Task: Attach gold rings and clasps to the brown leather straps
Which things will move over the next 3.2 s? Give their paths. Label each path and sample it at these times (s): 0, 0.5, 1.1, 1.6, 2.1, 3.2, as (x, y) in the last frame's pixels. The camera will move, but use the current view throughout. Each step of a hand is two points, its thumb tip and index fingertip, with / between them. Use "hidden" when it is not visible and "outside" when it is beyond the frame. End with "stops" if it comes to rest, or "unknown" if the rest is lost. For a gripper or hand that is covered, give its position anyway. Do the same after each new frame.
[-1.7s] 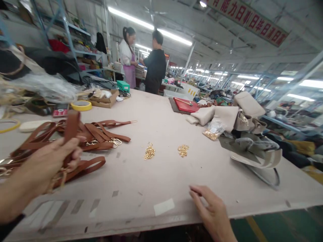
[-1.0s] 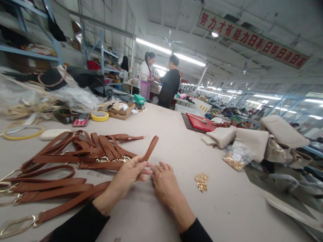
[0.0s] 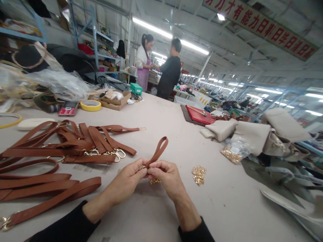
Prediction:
left hand: (150, 169)/(156, 169) (151, 170)/(157, 168) (150, 169)/(155, 161) (143, 157)/(147, 157) (151, 169)/(149, 168) (151, 174)/(156, 171)
right hand: (148, 169)/(148, 167) (150, 170)/(153, 168) (156, 165)/(159, 164) (198, 169)/(192, 162) (195, 167)/(190, 161) (155, 174)/(153, 173)

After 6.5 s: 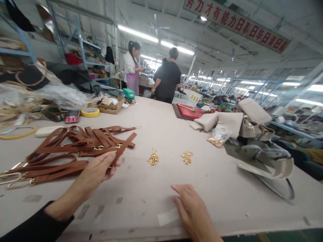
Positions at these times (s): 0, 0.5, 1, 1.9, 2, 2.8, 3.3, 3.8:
brown leather loop strap with gold clasp: hidden (145, 139) (157, 150) (162, 153) (163, 153) (154, 146) (159, 147) (160, 148)
right hand: (177, 198)/(171, 189) (146, 174)/(145, 164) (155, 158)/(154, 159) (156, 161)/(159, 162) (156, 161)/(160, 162) (184, 154)/(180, 152) (179, 153)/(176, 152) (153, 158)/(150, 158)

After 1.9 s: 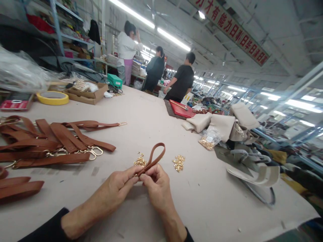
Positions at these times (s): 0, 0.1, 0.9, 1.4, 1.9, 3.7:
brown leather loop strap with gold clasp: (151, 162) (152, 162) (140, 152) (147, 153) (148, 156) (156, 161)
left hand: (142, 178)/(151, 169) (142, 178)/(151, 169) (133, 161)/(138, 157) (138, 168)/(138, 168) (134, 168)/(136, 171) (139, 180)/(147, 170)
right hand: (143, 176)/(147, 177) (143, 176)/(148, 177) (176, 161)/(171, 158) (171, 159)/(167, 158) (138, 173)/(134, 175) unknown

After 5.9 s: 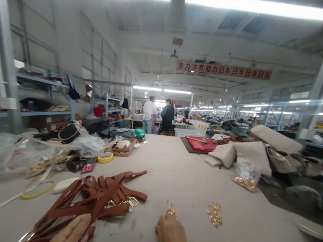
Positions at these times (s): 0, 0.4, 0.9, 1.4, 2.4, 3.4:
brown leather loop strap with gold clasp: hidden (162, 187) (172, 197) (175, 197) (171, 196) (175, 199)

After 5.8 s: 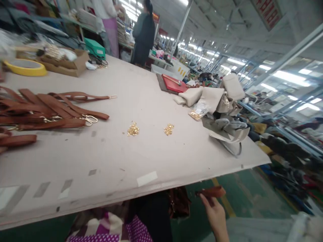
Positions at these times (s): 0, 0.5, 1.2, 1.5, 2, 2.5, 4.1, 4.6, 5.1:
brown leather loop strap with gold clasp: (37, 161) (74, 168) (88, 185) (85, 164) (101, 140) (122, 130) (107, 145) (110, 146) (112, 147)
right hand: (202, 196)/(203, 196) (178, 170)/(177, 164) (126, 132)/(126, 135) (125, 135)/(123, 137) (125, 133)/(122, 135) (123, 123)/(123, 125) (166, 126)/(164, 123) (167, 128)/(162, 127) (142, 125)/(142, 126)

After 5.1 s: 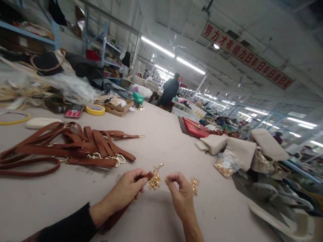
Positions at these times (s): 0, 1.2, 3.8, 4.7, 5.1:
brown leather loop strap with gold clasp: (129, 196) (140, 190) hidden hidden hidden
brown leather loop strap with gold clasp: (29, 167) (29, 167) hidden (142, 191) (144, 191)
right hand: (170, 178)/(169, 180) (155, 181)/(155, 183) (183, 239)/(176, 226) (160, 186)/(159, 186) (157, 189)/(157, 189)

